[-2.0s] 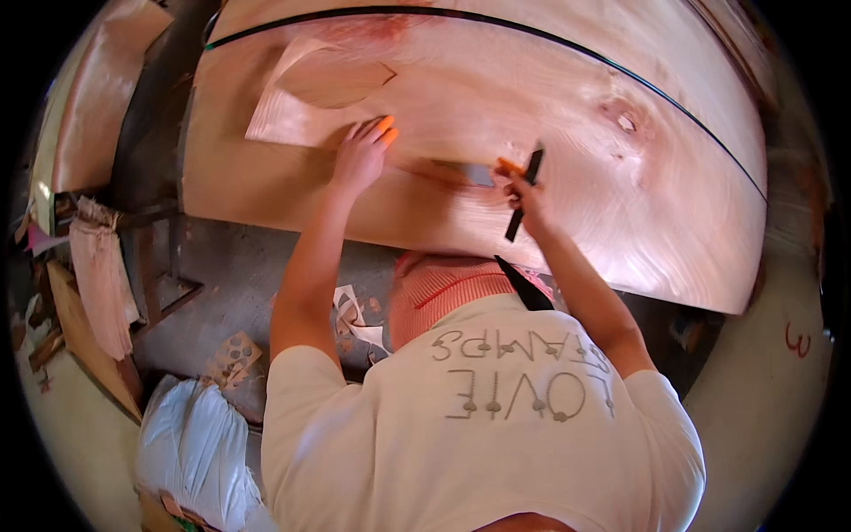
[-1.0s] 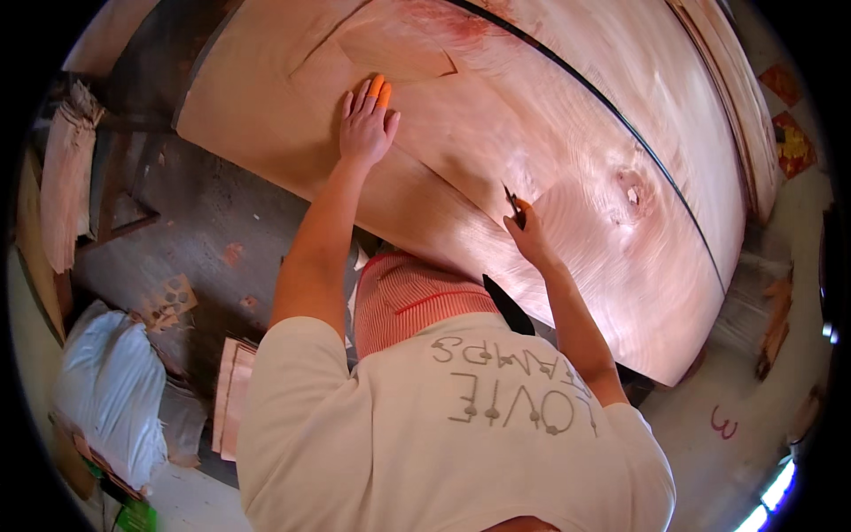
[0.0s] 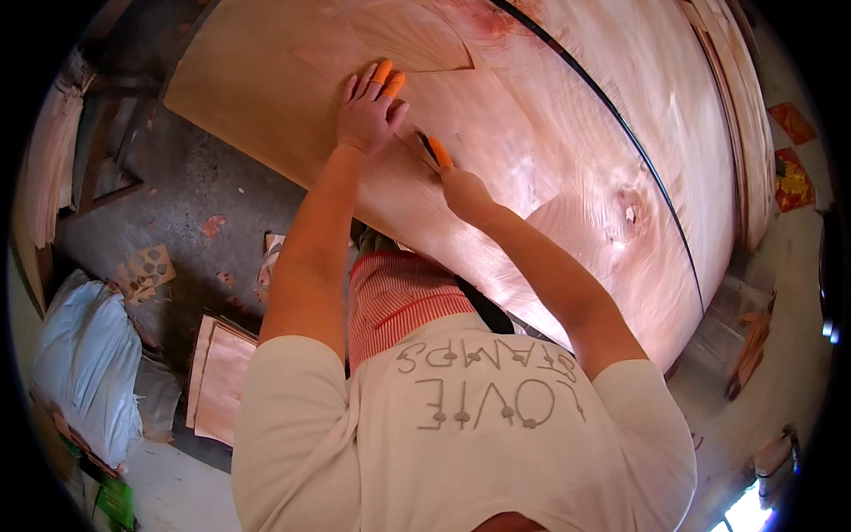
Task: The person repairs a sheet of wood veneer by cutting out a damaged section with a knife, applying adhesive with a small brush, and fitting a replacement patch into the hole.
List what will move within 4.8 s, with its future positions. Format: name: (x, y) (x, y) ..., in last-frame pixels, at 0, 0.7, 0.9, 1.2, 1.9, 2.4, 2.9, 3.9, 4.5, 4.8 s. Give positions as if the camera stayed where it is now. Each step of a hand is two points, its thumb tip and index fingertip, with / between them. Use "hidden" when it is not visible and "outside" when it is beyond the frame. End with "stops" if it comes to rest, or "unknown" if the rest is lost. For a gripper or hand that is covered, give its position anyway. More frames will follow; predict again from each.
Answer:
black knife: (432, 152) (485, 223) (510, 231) (540, 227) (424, 91) (522, 138) (525, 163) (483, 246) (518, 214) (504, 220)
veneer offcut strip with cutouts: (425, 122) (425, 122) (425, 122) (425, 122) (425, 122) (425, 122) (425, 122) (425, 122) (425, 122) (414, 74)
left hand: (398, 105)/(397, 80) (403, 109)/(397, 78) (402, 109)/(395, 80) (402, 109)/(396, 79) (405, 111)/(393, 78) (405, 111)/(394, 76) (483, 163)/(498, 137) (503, 192)/(522, 167) (499, 185)/(507, 164) (380, 79)/(333, 64)
right hand: (450, 183)/(441, 151) (503, 240)/(489, 219) (532, 246)/(525, 242) (567, 238)/(557, 231) (466, 93)/(424, 90) (536, 154)/(514, 126) (534, 179)/(527, 160) (467, 264)/(493, 246) (512, 222)/(517, 208) (499, 225)/(507, 208)

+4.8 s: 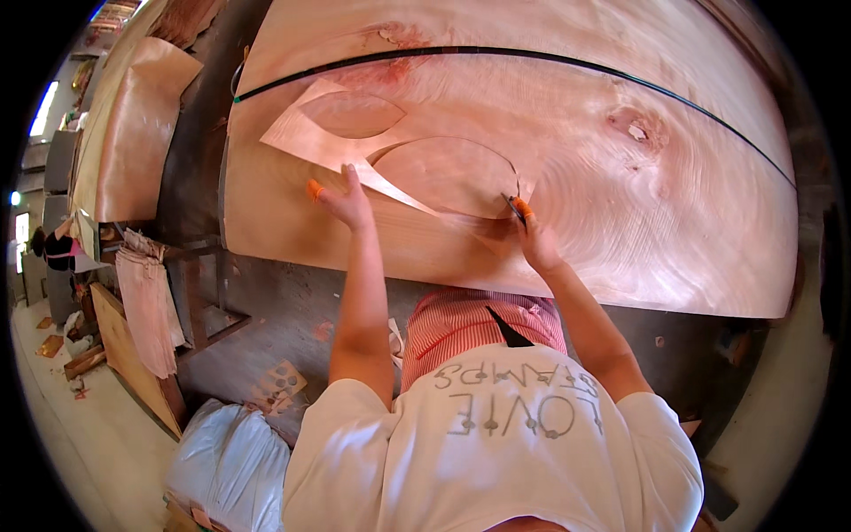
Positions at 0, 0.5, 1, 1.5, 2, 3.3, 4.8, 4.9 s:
black knife: (519, 214) (493, 213) (503, 209) (557, 216) (591, 270) hidden hidden hidden
veneer offcut strip with cutouts: (359, 153) (459, 83) (668, 40) stops
left hand: (351, 168)/(317, 176) (410, 33)/(401, 29) (457, 62)/(449, 48) (506, 253)/(506, 217) (504, 248)/(506, 212) (486, 250)/(482, 211) (497, 257)/(493, 217) (497, 256)/(493, 216)
right hand: (516, 221)/(516, 202) (513, 231)/(507, 203) (503, 222)/(502, 204) (551, 211)/(547, 200) (585, 263)/(583, 252) unknown

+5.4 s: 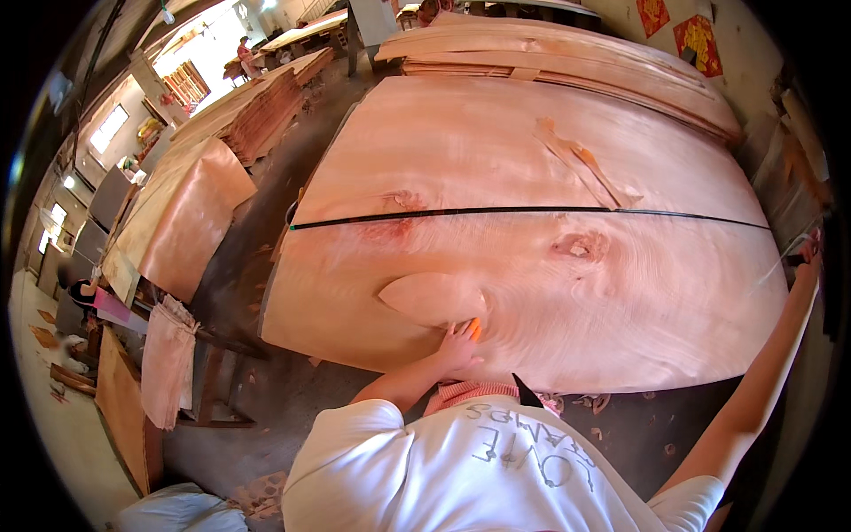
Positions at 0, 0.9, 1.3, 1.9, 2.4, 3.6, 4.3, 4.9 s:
black knife: (800, 257) (618, 385) (515, 358) (510, 350) (523, 366) (454, 315) (413, 301) (460, 344)
white tape strip: (785, 258) (598, 414) (505, 340) (494, 352) (510, 360) (433, 307) (405, 303) (449, 338)
left hand: (487, 359)/(487, 328) (482, 361)/(484, 330) (478, 358)/(486, 332) (479, 352)/(495, 334) (475, 358)/(492, 340) (405, 317)/(400, 299) (403, 323)/(397, 301) (434, 354)/(439, 330)

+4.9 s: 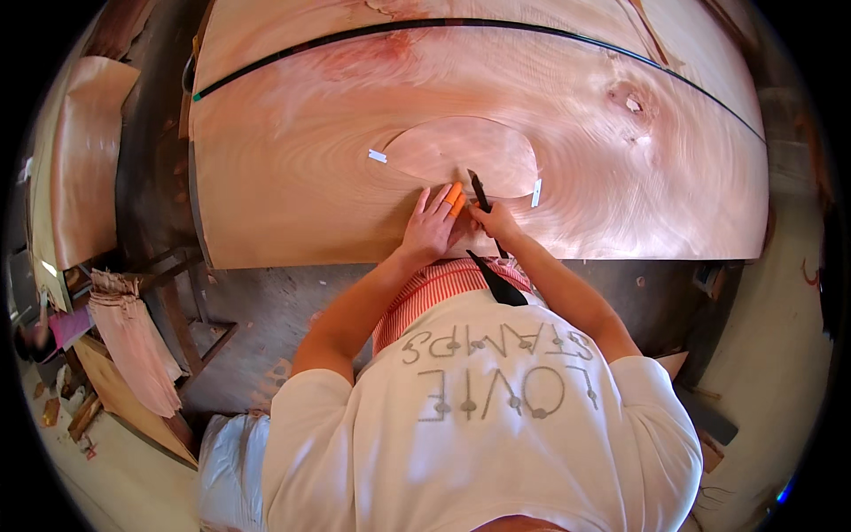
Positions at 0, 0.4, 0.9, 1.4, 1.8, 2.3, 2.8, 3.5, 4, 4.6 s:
black knife: (485, 209) (518, 198) (539, 206) (524, 183) (500, 160) (501, 165) (561, 208) (531, 179) (559, 193) (612, 203)
white tape strip: (468, 202) (507, 200) (500, 178) (491, 154) (484, 136) (490, 146) (549, 192) (526, 152) (530, 164) (530, 164)
left hand: (457, 231)/(459, 197) (458, 234)/(458, 199) (344, 188)/(318, 162) (455, 160)/(450, 125) (454, 158)/(454, 128) (469, 157)/(472, 146) (450, 202)/(452, 170) (489, 188)/(494, 162) (504, 208)/(508, 199) (348, 162)/(325, 134)
right hand: (468, 208)/(470, 218) (511, 208)/(512, 215) (524, 204)/(518, 213) (508, 182)/(504, 189) (483, 151)/(478, 161) (488, 162)/(489, 168) (545, 198)/(538, 204) (521, 163)/(514, 168) (545, 193)/(540, 192) (614, 204)/(621, 185)

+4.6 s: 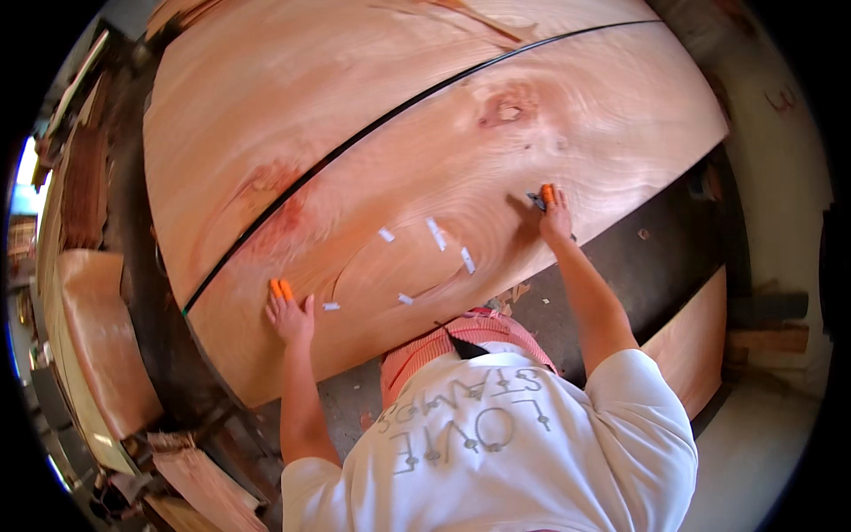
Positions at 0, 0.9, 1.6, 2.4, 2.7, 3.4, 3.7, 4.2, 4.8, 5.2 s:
black knife: (548, 211) (589, 190) (586, 218) (611, 143) (604, 149) (620, 166) (609, 128) (483, 44) (559, 109) (610, 162)
veneer offcut strip with cutouts: (468, 19) (468, 19) (468, 19) (468, 19) (468, 19) (468, 19) (468, 19) (460, 11) (504, 28) (488, 83)
large knotted veneer sheet: (406, 146) (406, 146) (406, 146) (465, 106) (475, 100) (466, 108) (458, 113) stops
left hand: (308, 297)/(281, 283) (480, 225)/(463, 195) (480, 239)/(463, 211) (374, 94)/(369, 82) (474, 145)/(458, 118) (489, 204)/(467, 175) (494, 200)/(470, 176) (496, 210)/(475, 187) (486, 89)/(488, 96) (451, 89)/(450, 87)
right hand: (549, 212)/(548, 189) (590, 190)/(588, 166) (587, 218)/(585, 196) (609, 143)/(610, 126) (606, 149)/(604, 142) (622, 166)/(619, 144) (605, 131)/(602, 115) (481, 44)/(473, 36) (551, 115)/(536, 99) (603, 171)/(591, 152)

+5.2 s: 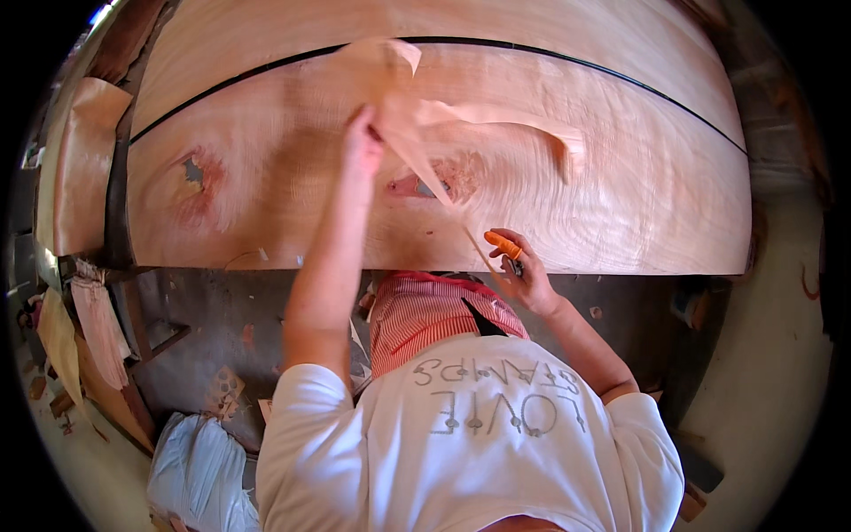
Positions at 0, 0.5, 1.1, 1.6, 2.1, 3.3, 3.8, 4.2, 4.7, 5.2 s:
black knife: (515, 263) (474, 283) (464, 261) (491, 188) (490, 175) (486, 217) (491, 147) (520, 193) (439, 430) (407, 399)
veneer offcut strip with cutouts: (399, 113) (261, 119) (284, 130) (343, 155) (366, 135) (358, 179) (355, 159) (341, 178) (350, 176) (353, 176)
left hand: (365, 106)/(367, 103) (214, 134)/(206, 136) (350, 135)/(355, 127) (391, 172)/(403, 163) (394, 158)/(401, 151) (389, 201)/(389, 178) (389, 197)/(391, 176) (387, 198)/(371, 164) (378, 193)/(369, 162) (380, 193)/(369, 164)
right hand: (501, 269)/(492, 242) (474, 291)/(461, 273) (453, 262)/(446, 251) (476, 178)/(468, 177) (475, 161)/(466, 161) (466, 202)/(464, 211) (492, 118)/(486, 117) (531, 165)/(499, 178) unknown

